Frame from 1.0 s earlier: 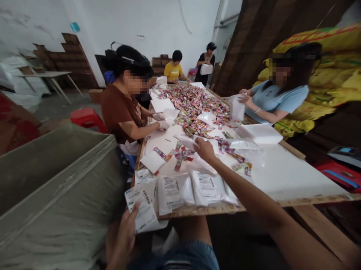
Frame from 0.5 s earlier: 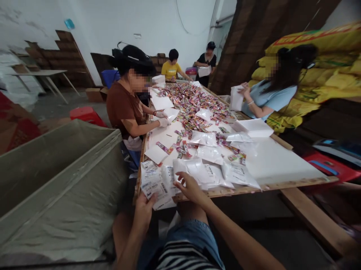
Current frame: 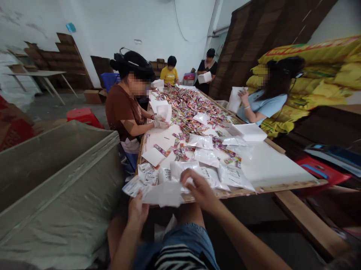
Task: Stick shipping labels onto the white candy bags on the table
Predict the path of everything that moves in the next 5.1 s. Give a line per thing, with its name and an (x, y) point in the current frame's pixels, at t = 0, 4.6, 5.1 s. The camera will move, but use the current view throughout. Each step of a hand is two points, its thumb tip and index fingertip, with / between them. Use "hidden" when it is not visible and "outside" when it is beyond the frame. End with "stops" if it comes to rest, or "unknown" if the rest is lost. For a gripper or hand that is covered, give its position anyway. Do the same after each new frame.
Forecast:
strip of shipping labels: (148, 189) (170, 186) (149, 192)
right hand: (185, 179)/(184, 183) (188, 196)/(188, 199) (225, 160)/(225, 158)

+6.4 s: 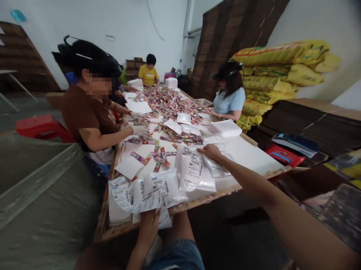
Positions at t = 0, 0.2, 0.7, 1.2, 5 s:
strip of shipping labels: (138, 199) (140, 198) (136, 200) (131, 203) (58, 260)
labeled white candy bag: (196, 171) (192, 152) outside hidden hidden
labeled white candy bag: (219, 164) (224, 154) (31, 225) hidden hidden
right hand: (198, 149)/(205, 155) (201, 132)/(209, 140) outside/(6, 72) (81, 180)/(88, 178) outside

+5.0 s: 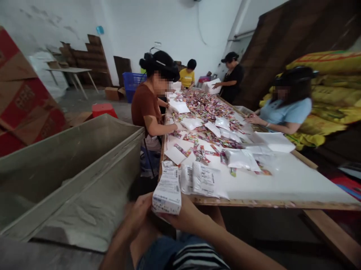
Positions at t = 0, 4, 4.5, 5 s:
white candy bag: hidden hidden (286, 162) (265, 180)

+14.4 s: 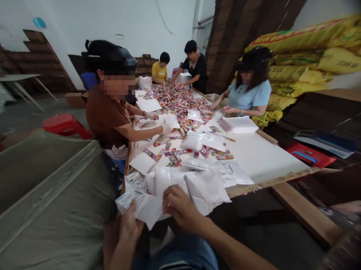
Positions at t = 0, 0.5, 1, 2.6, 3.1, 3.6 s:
strip of shipping labels: (138, 204) (124, 215) (145, 208) hidden (172, 185) (166, 197)
white candy bag: (207, 189) (207, 189) (206, 192) (209, 179) stops
white candy bag: (200, 165) (200, 165) (200, 165) (237, 174) (242, 173) (243, 176)
left hand: (138, 199)/(139, 194) (122, 205)/(128, 199) (146, 206)/(144, 200) unknown
right hand: (167, 207)/(167, 211) (166, 178)/(167, 167) (216, 185)/(234, 186) (210, 158)/(213, 161) (221, 170)/(222, 163) (186, 201)/(182, 197)

